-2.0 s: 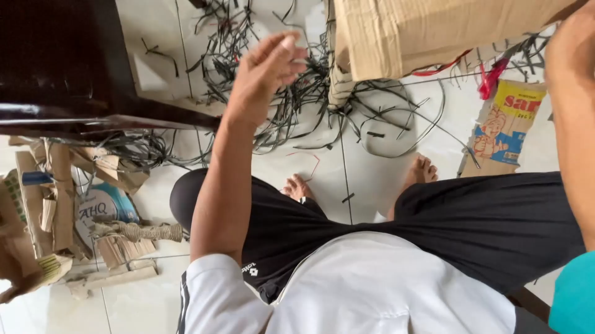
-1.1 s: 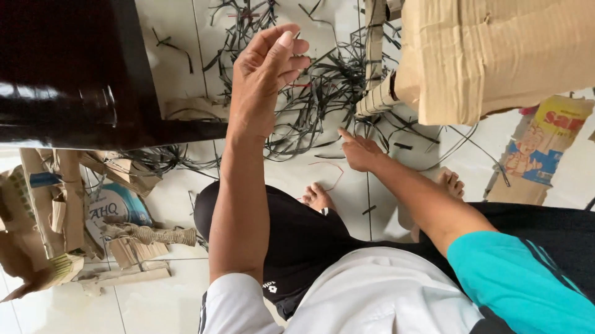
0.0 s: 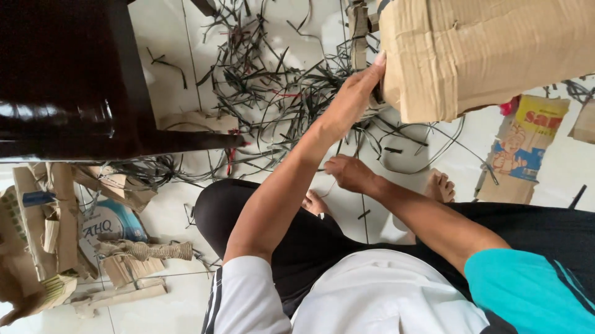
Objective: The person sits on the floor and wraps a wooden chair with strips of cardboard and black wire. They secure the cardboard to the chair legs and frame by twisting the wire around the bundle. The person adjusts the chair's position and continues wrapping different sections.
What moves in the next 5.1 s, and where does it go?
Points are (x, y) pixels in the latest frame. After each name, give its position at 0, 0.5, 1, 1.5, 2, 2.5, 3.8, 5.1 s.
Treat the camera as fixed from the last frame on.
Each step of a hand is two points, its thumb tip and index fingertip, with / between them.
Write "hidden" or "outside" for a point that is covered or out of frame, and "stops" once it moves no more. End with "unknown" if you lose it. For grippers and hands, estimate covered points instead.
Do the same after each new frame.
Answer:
short black plastic strap: (311, 168) (334, 173) (491, 105) (450, 140) (406, 163) (413, 209) (373, 193) hidden
long black plastic strap hank: hidden hidden hidden hidden hidden (333, 98) (280, 93) (351, 98)
left hand: (381, 62)/(399, 64) (390, 50)/(383, 94) (410, 135)/(412, 141) (362, 140)/(346, 146) (347, 140)/(342, 146) (346, 117)/(333, 120) (265, 97)/(262, 104) (348, 101)/(356, 92)
right hand: (336, 171)/(335, 174) (355, 188)/(347, 191) (562, 75)/(539, 95) (555, 149)/(542, 148) (472, 188)/(484, 203) (469, 218)/(477, 230) (500, 42)/(474, 55) (483, 145)/(463, 148)

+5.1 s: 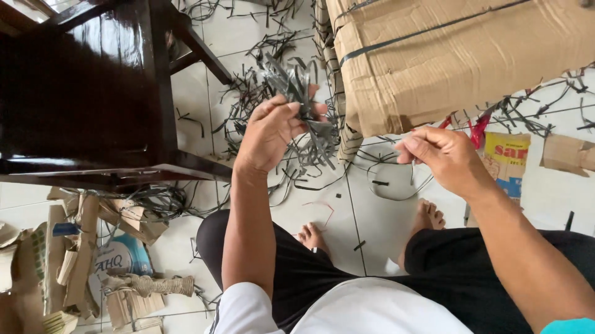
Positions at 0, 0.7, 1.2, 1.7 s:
long black plastic strap hank: (299, 104) (317, 101) (313, 104) (311, 100)
left hand: (297, 105)/(303, 101) (320, 102)/(325, 86) (315, 97)/(309, 102) (325, 114)/(322, 103)
right hand: (407, 142)/(397, 148) (355, 134)/(351, 127) (355, 127)/(353, 126) (377, 105)/(367, 103)

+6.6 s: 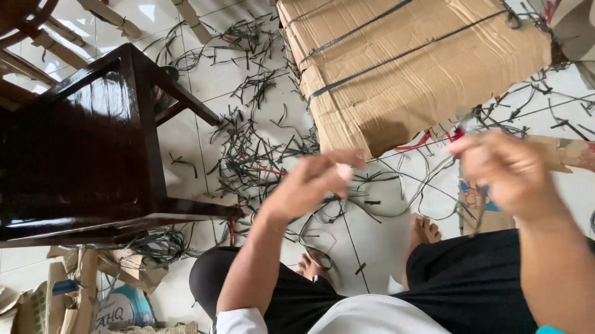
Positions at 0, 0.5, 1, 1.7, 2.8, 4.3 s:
cardboard-wrapped wooden chair: (404, 60) (404, 60) (404, 60) (406, 59) (426, 96) (426, 96)
long black plastic strap hank: (437, 162) (384, 160) (525, 107) (525, 92) (366, 68) (301, 61)
left hand: (341, 165)/(355, 150) (375, 177)/(392, 174) (368, 170)/(369, 162) (362, 148)/(323, 112) (310, 144)/(311, 141) (258, 76)/(263, 66)
right hand: (481, 150)/(460, 155) (414, 199)/(382, 167) (518, 113)/(496, 104) (522, 122)/(505, 106) (396, 86)/(384, 96) (325, 55)/(322, 57)

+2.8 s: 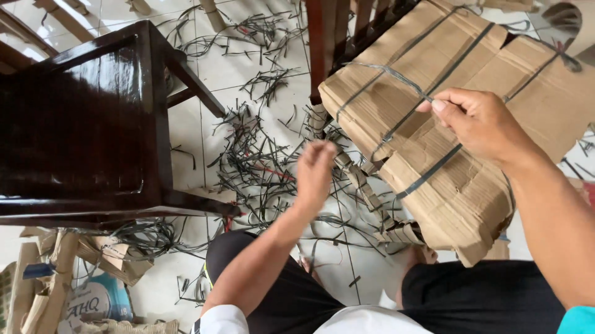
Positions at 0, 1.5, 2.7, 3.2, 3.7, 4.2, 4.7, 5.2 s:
long black plastic strap hank: (409, 83) (333, 66) (287, 65) (375, 80) (348, 163) (313, 148) (296, 114) (295, 88)
left hand: (335, 152)/(336, 149) (289, 76)/(292, 65) (176, 77)/(184, 71) (318, 155)/(326, 155) (312, 157)/(318, 153) (306, 137)/(306, 148) (282, 104)/(284, 106) (275, 82)/(281, 83)
right hand: (439, 106)/(423, 114) (360, 63)/(355, 65) (409, 66)/(405, 59) (345, 149)/(353, 114) (342, 164)/(333, 164) (322, 146)/(313, 143) (318, 146)/(310, 146) (337, 178)/(329, 176)

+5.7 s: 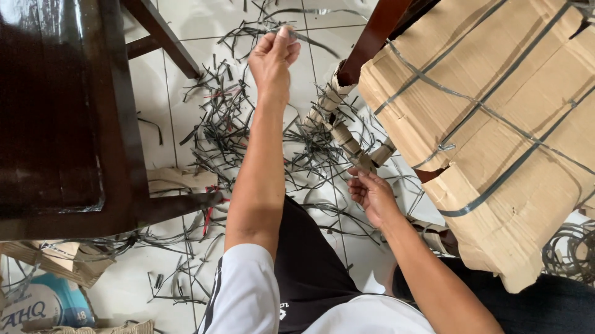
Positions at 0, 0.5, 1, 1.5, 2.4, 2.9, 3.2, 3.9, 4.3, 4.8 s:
long black plastic strap hank: (314, 44) (326, 51) (327, 53) (337, 67) (511, 113) (510, 123) (492, 113) (495, 130) (507, 152) (529, 158)
left hand: (288, 32)/(289, 33) (310, 40)/(309, 43) (332, 63)/(337, 69) (334, 62)/(336, 77) (404, 166)/(405, 167) (422, 230)/(416, 224) (403, 190)/(390, 188) (429, 235)/(423, 211) (562, 291)/(580, 277) (537, 250)/(534, 247)
right hand: (358, 176)/(351, 172) (357, 177)/(349, 174) (361, 136)/(364, 120) (355, 104)/(352, 103) (409, 220)/(398, 225) (426, 242)/(415, 248) (482, 252)/(465, 240) (489, 240)/(477, 242) (549, 257)/(533, 259) (594, 251)/(579, 254)

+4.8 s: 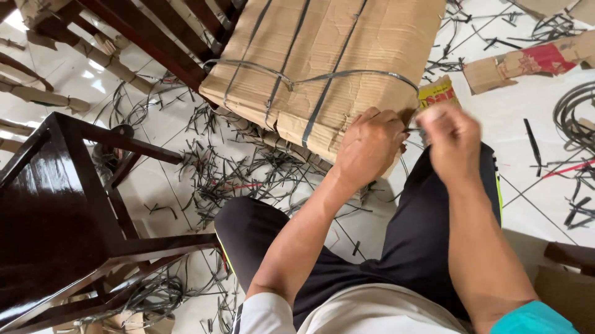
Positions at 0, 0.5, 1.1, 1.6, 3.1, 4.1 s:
long black plastic strap hank: (321, 77) (323, 70) (311, 96) (307, 100) (303, 94) (303, 96)
left hand: (401, 135)/(399, 134) (401, 116)/(393, 120) (396, 100)/(395, 100) (395, 104)/(396, 99) (403, 96)/(408, 87) (391, 82)/(387, 79)
right hand: (422, 108)/(419, 118) (421, 87)/(426, 92) (399, 125)/(409, 135) (399, 119)/(398, 119) (408, 103)/(408, 106) (403, 113)/(399, 120)

